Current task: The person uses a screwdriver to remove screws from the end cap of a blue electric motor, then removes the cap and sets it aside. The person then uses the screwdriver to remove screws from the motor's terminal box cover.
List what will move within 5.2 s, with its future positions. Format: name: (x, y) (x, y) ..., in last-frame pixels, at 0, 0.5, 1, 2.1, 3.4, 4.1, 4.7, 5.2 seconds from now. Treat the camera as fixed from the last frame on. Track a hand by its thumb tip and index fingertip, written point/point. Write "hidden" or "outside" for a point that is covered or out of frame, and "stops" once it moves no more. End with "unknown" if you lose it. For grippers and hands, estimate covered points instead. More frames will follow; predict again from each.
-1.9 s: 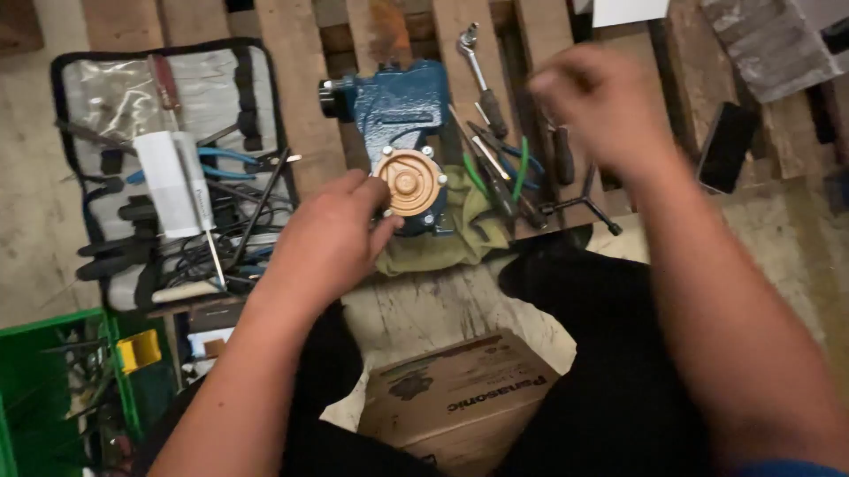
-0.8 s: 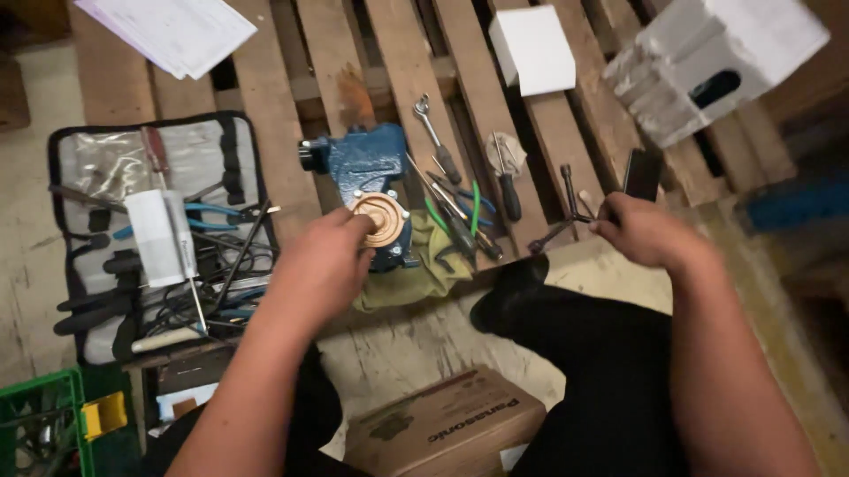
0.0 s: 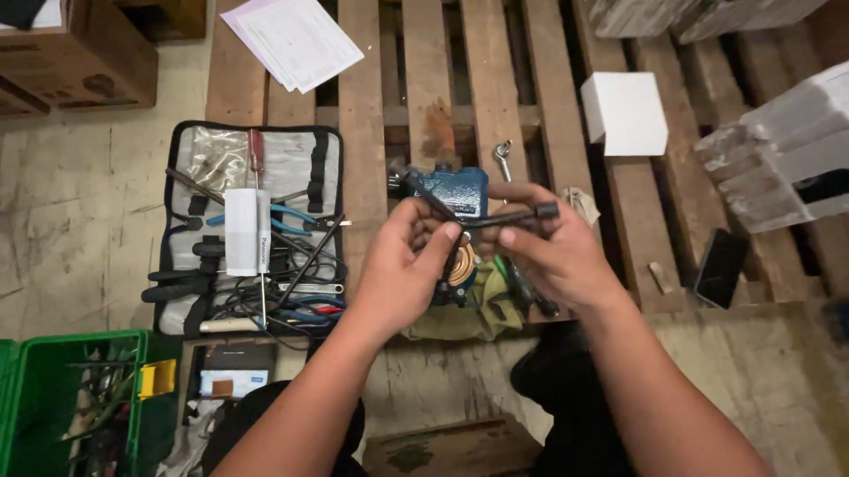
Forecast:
black Y-shaped socket wrench: (467, 224) (456, 227) (515, 202) (438, 225) (442, 230) (464, 211) (427, 213) (455, 216)
left hand: (448, 226)/(448, 219) (442, 232)/(445, 221) (437, 232)/(431, 193) (431, 240)/(433, 225) (449, 229)/(460, 223) (453, 239)/(473, 221) (449, 232)/(446, 218) (465, 225)/(467, 215)
right hand: (499, 237)/(491, 191) (448, 246)/(452, 194) (517, 206)/(508, 192) (448, 221)/(418, 217) (415, 300)/(418, 252) (473, 161)/(517, 194) (385, 290)/(390, 258) (359, 137)/(424, 177)

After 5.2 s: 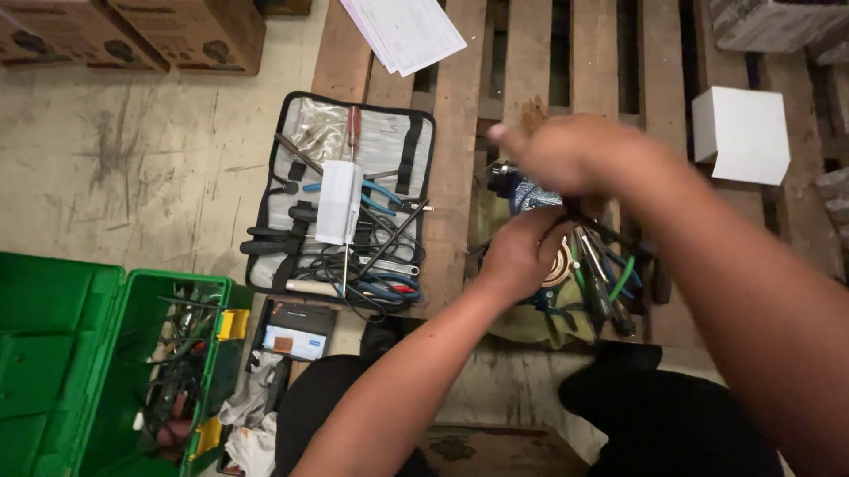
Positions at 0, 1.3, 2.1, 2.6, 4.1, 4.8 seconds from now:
black Y-shaped socket wrench: (573, 212) (578, 201) (634, 251) (629, 256) (617, 252) (608, 251)
left hand: (572, 223)/(572, 214) (552, 287)/(541, 210) (556, 290)/(554, 234) (555, 289)/(553, 232) (589, 264)/(593, 253) (581, 278)/(581, 248)
right hand: (495, 120)/(541, 169) (559, 212)/(586, 220) (644, 264)/(620, 252) (609, 269)/(622, 261) (598, 232)/(634, 263) (593, 230)/(615, 282)

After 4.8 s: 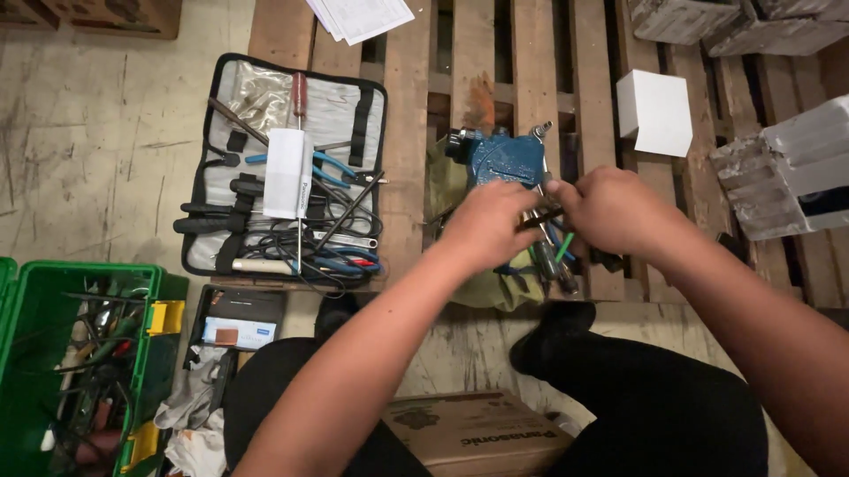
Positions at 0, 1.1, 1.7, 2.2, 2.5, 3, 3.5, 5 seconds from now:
black Y-shaped socket wrench: (564, 209) (575, 207) (569, 217) (566, 209) (545, 230) (505, 227) (511, 216) (530, 224)
left hand: (539, 238)/(538, 210) (475, 251)/(498, 198) (474, 248)/(487, 222) (464, 243)/(485, 223) (473, 246)/(483, 224) (479, 252)/(485, 227) (498, 248)/(499, 233) (517, 237)/(515, 232)
right hand: (551, 189)/(571, 237) (559, 189)/(604, 129) (528, 212)/(589, 240) (547, 222)/(564, 217) (538, 245)/(543, 236) (505, 242)/(506, 234) (512, 216)/(487, 136) (540, 242)/(507, 200)

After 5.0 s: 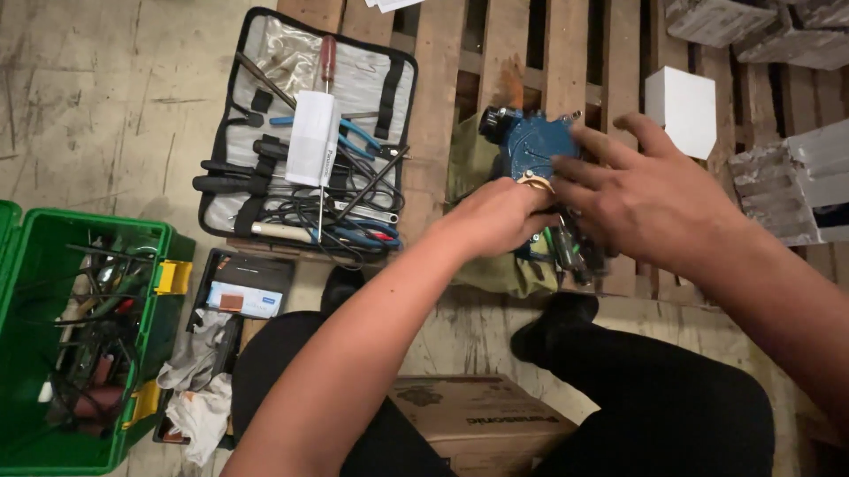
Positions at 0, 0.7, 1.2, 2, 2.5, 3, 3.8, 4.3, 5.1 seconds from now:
black Y-shaped socket wrench: (573, 209) (571, 210) (569, 203) (572, 207) (558, 196) (588, 165) (581, 149) (622, 150) (614, 187)
left hand: (558, 222)/(553, 217) (552, 224)/(551, 220) (536, 222)/(536, 209) (538, 230)/(532, 215) (531, 231)/(529, 217) (526, 239)/(523, 168) (525, 237)/(523, 163) (535, 233)/(530, 166) (562, 227)/(570, 176)
right hand: (583, 228)/(553, 183) (568, 214)/(593, 206) (580, 201)/(549, 190) (585, 226)/(541, 197) (539, 222)/(563, 223) (584, 168)/(598, 169) (579, 166)/(574, 155) (599, 152)/(612, 153) (601, 201)/(608, 170)

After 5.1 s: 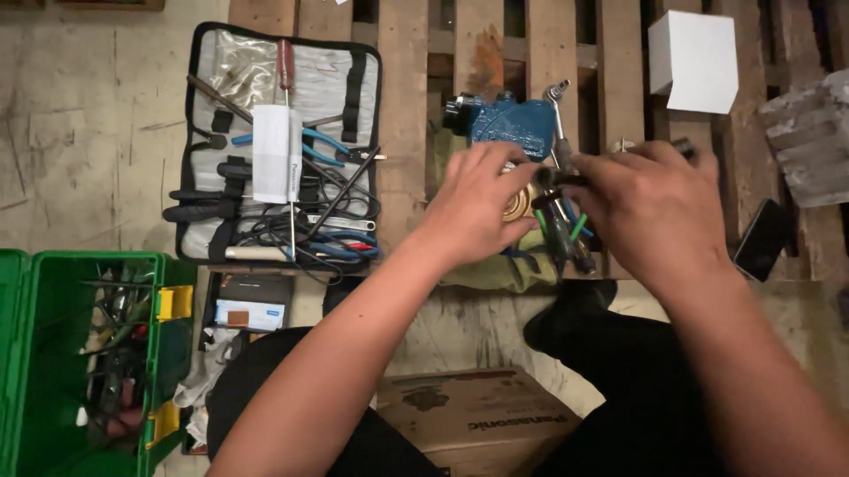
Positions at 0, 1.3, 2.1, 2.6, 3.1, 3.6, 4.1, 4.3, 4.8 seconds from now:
black Y-shaped socket wrench: (584, 180) (592, 199) (600, 185) (569, 202) (561, 229) (575, 190) (594, 203) (603, 197) (576, 206)
left hand: (535, 226)/(539, 168) (565, 206)/(550, 221) (564, 199)/(568, 206) (551, 214)/(539, 216) (561, 221)/(577, 198) (562, 212)/(569, 187) (536, 222)/(564, 194) (545, 221)/(569, 190) (555, 219)/(556, 201)
right hand: (569, 198)/(576, 160) (637, 186)/(668, 211) (628, 109)/(651, 136) (509, 143)/(528, 155) (563, 277)/(552, 264) (581, 102)/(583, 119) (658, 115)/(650, 166) (675, 100)/(679, 159) (580, 111)/(577, 130)

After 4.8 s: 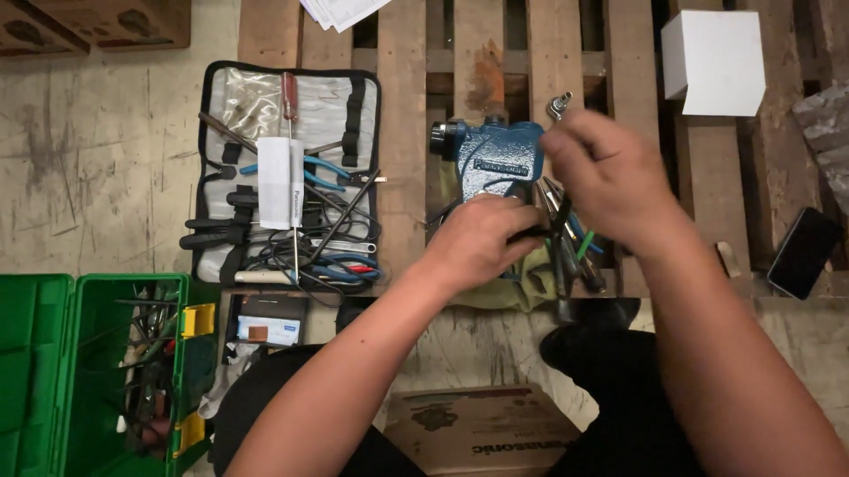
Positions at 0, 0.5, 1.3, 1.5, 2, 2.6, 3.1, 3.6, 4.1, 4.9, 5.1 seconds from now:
black Y-shaped socket wrench: (557, 232) (541, 215) (552, 234) (555, 230) (550, 226) (573, 234) (557, 238) (599, 205) (567, 230) stops
left hand: (540, 243)/(541, 224) (536, 239)/(533, 214) (576, 205)/(572, 216) (582, 209)/(576, 221) (570, 214)/(587, 185) (520, 266)/(491, 174) (506, 260)/(487, 186) (502, 256)/(485, 189) (512, 260)/(507, 191) (531, 250)/(517, 214) (532, 251)/(522, 210)
right hand: (550, 137)/(549, 156) (539, 101)/(542, 129) (595, 259)/(647, 292) (562, 260)/(630, 258) (645, 233)/(530, 165) (582, 238)/(519, 237) (507, 243)/(532, 211) (586, 187)/(596, 190) (548, 252)/(519, 247) (507, 226)/(528, 225) (511, 225)/(532, 224)

